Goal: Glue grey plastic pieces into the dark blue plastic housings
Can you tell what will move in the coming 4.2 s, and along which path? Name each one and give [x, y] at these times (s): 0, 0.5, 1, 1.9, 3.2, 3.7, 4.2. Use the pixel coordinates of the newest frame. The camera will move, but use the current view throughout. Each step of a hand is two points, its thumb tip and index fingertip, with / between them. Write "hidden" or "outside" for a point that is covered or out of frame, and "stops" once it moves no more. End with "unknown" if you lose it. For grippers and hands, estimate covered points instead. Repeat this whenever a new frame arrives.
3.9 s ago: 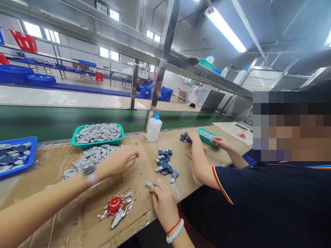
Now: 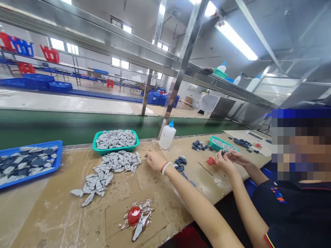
grey plastic piece: hidden [182, 204] [183, 215] [154, 219] hidden hidden hidden
dark blue plastic housing: hidden hidden [181, 149] [127, 237] hidden hidden hidden
grey plastic piece: hidden hidden hidden hidden [138, 154] [145, 176] [155, 203]
right hand: [143, 159]/[144, 157] [178, 209]/[170, 200] [181, 224]/[181, 217] [156, 226]/[155, 219] unknown

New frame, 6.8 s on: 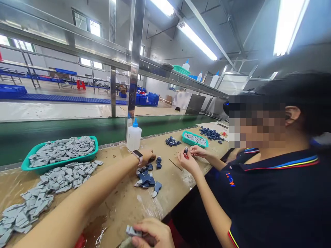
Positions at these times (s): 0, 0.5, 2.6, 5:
grey plastic piece: [133, 231] [93, 244] hidden hidden
dark blue plastic housing: [153, 158] [93, 169] hidden hidden
left hand: [153, 162]/[154, 158] [98, 172]/[99, 174] [105, 163]/[107, 160] unknown
right hand: [130, 236]/[129, 228] outside [92, 197]/[100, 195] [103, 184]/[96, 183]

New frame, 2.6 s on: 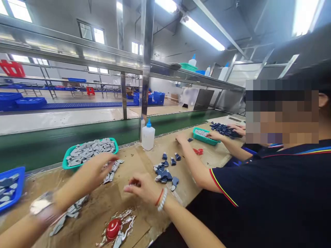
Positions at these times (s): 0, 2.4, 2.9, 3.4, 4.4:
grey plastic piece: hidden hidden hidden [144, 198] [131, 224]
right hand: [122, 189]/[128, 188] [128, 179]/[122, 178] [113, 166]/[114, 161] [144, 203]/[141, 199] [135, 231]/[131, 229]

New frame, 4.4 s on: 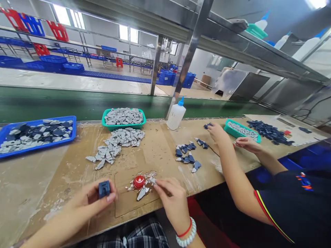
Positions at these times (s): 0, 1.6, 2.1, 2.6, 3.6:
grey plastic piece: hidden hidden [140, 128] [197, 172] [151, 181]
right hand: [155, 186]/[152, 184] [137, 143]/[136, 144] [146, 119]/[141, 127] [197, 176]/[192, 168] [152, 186]/[149, 181]

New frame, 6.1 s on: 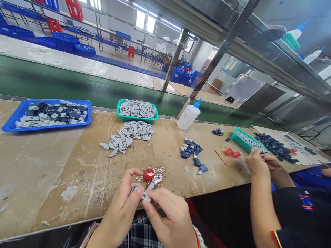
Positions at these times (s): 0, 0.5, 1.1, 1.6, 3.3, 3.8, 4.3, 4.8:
grey plastic piece: [145, 197] [152, 212] [154, 221] [150, 224] hidden hidden hidden hidden
dark blue plastic housing: [136, 191] [141, 211] [142, 213] [140, 214] hidden hidden hidden hidden
grey plastic piece: hidden hidden hidden hidden hidden [149, 129] [162, 148] [179, 173]
dark blue plastic housing: hidden hidden hidden hidden hidden hidden [195, 144] [184, 144]
left hand: [141, 182]/[141, 176] [152, 216]/[147, 194] [147, 206]/[146, 198] [143, 206]/[144, 206] unknown
right hand: [146, 203]/[140, 196] [150, 222]/[146, 217] [151, 225]/[148, 224] [144, 232]/[144, 237] [158, 147]/[153, 145] [149, 130]/[150, 129] [180, 171]/[175, 170] [180, 175]/[178, 172]

